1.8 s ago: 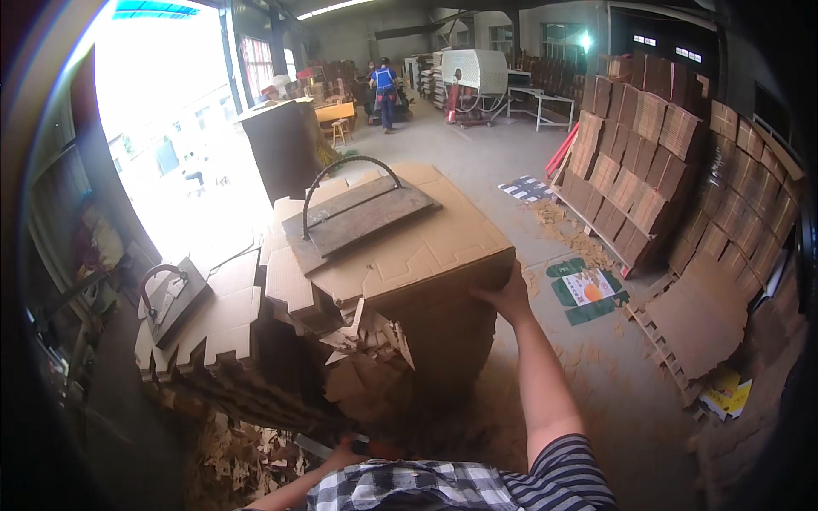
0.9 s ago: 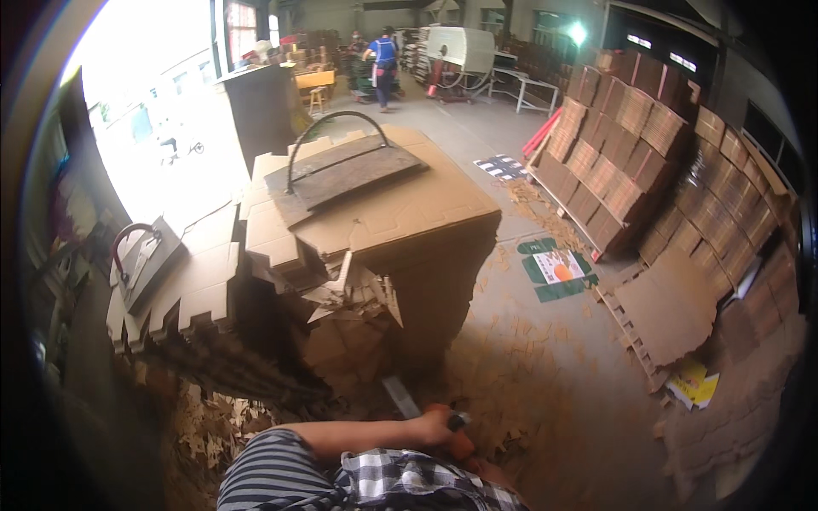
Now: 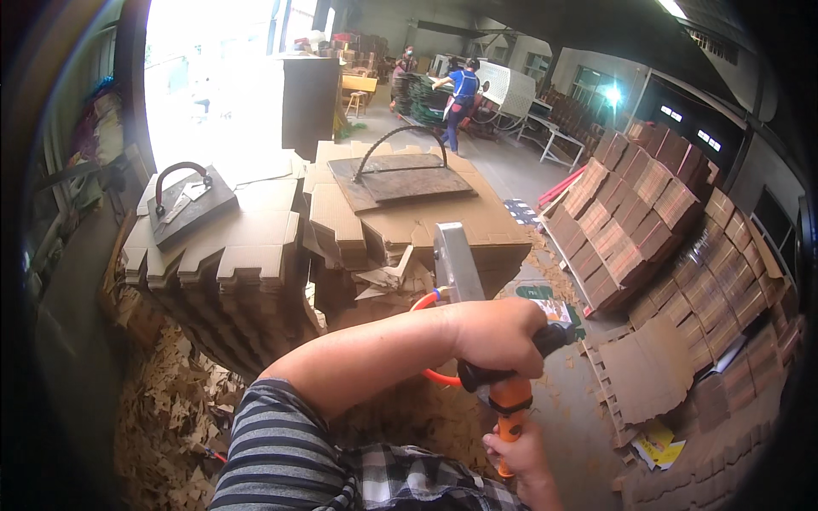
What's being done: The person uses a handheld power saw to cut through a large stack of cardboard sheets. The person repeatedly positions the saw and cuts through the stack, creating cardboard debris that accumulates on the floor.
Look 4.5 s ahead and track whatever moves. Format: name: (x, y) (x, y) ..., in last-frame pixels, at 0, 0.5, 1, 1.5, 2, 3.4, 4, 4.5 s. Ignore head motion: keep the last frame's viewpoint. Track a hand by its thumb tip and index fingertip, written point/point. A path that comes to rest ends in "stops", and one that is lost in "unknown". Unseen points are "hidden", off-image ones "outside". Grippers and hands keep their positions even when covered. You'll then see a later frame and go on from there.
orange handheld power saw: (486, 351) (477, 346) (477, 347) (468, 353) (462, 385) (495, 359) (471, 418) (464, 370)
left hand: (535, 379)/(523, 366) (509, 362)/(506, 351) (517, 359)/(512, 351) (501, 359)/(501, 354) (487, 385)/(489, 382) (537, 362)/(528, 362) (499, 410)/(494, 410) (496, 371)/(488, 364)
right hand: (486, 438)/(496, 432) (472, 440)/(482, 438) (476, 440)/(484, 438) (474, 446)/(483, 439) (464, 460)/(476, 451) (488, 452)/(497, 447) (471, 449)/(480, 443) (470, 442)/(482, 437)

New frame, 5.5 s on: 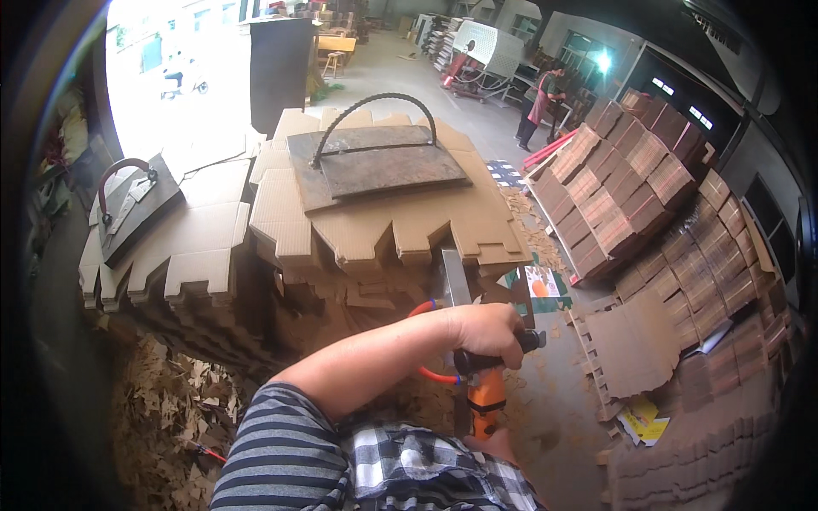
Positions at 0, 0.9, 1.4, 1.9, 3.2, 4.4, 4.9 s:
orange handheld power saw: (476, 354) (485, 373) (472, 386) (483, 355) (528, 319) (525, 240) (482, 215)
left hand: (512, 363)/(508, 361) (518, 431)/(515, 411) (509, 402)/(505, 393) (524, 386)/(519, 372) (594, 340)/(582, 332) (585, 249)/(570, 246) (541, 200)/(535, 206)
right hand: (461, 437)/(471, 428) (469, 434)/(480, 425) (470, 434)/(478, 428) (466, 428)/(472, 423) (528, 403)/(532, 385) (533, 292)/(528, 281) (507, 265)/(506, 259)

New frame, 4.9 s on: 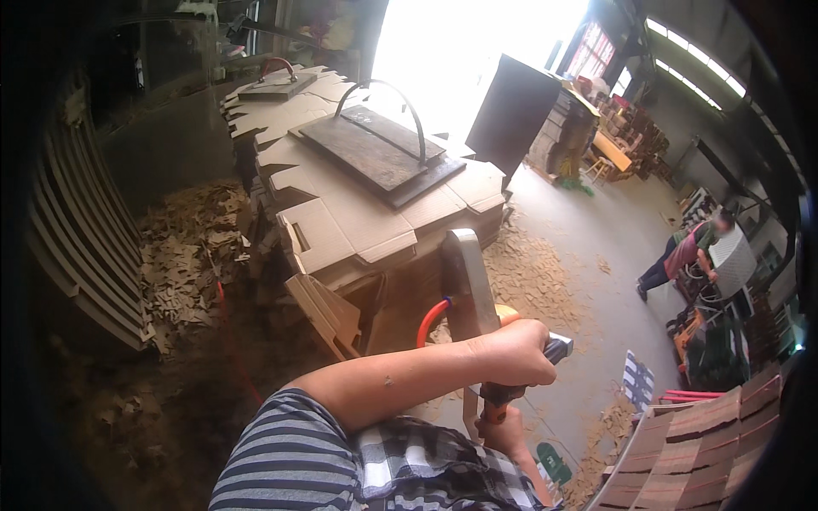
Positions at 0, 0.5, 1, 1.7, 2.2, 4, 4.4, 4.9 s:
orange handheld power saw: (488, 335) (481, 329) (465, 348) (452, 348) (446, 344) (407, 383) (401, 392) (402, 385)
left hand: (542, 374)/(531, 376) (538, 380)/(524, 379) (512, 380)/(505, 372) (509, 384)/(503, 369) (498, 375)/(492, 362) (435, 392)/(431, 387) (429, 399)/(425, 395) (430, 397)/(426, 390)
right hand: (476, 424)/(483, 419) (468, 421)/(473, 416) (460, 428)/(464, 418) (454, 422)/(454, 413) (449, 419)/(450, 410) (420, 438)/(418, 433) (417, 442)/(415, 438) (418, 435)/(416, 428)

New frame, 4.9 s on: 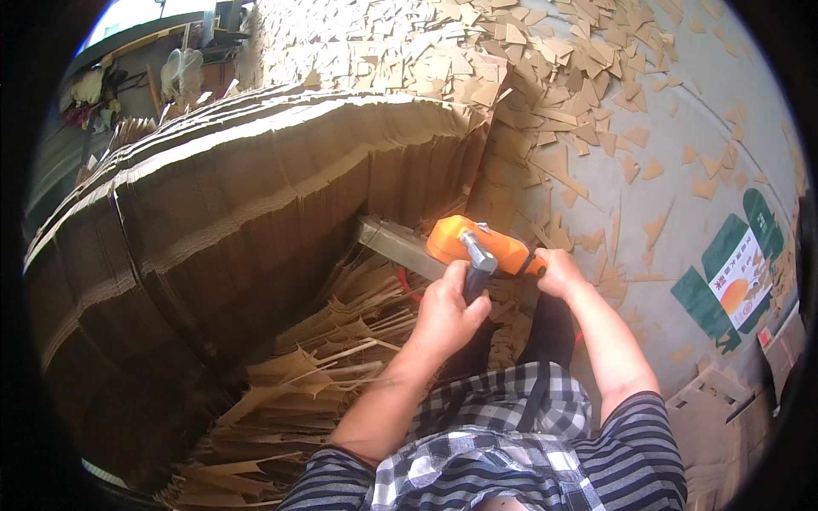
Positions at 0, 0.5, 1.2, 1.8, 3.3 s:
orange handheld power saw: (458, 247) (479, 232) (478, 241) (475, 231) (496, 236)
left hand: (483, 298)/(474, 277) (498, 269)/(492, 254) (499, 272)/(495, 257) (498, 269)/(489, 254) (503, 263)/(501, 250)
right hand: (541, 278)/(536, 264) (550, 271)/(548, 261) (547, 275)/(544, 267) (546, 267)/(543, 255) (557, 277)/(558, 271)

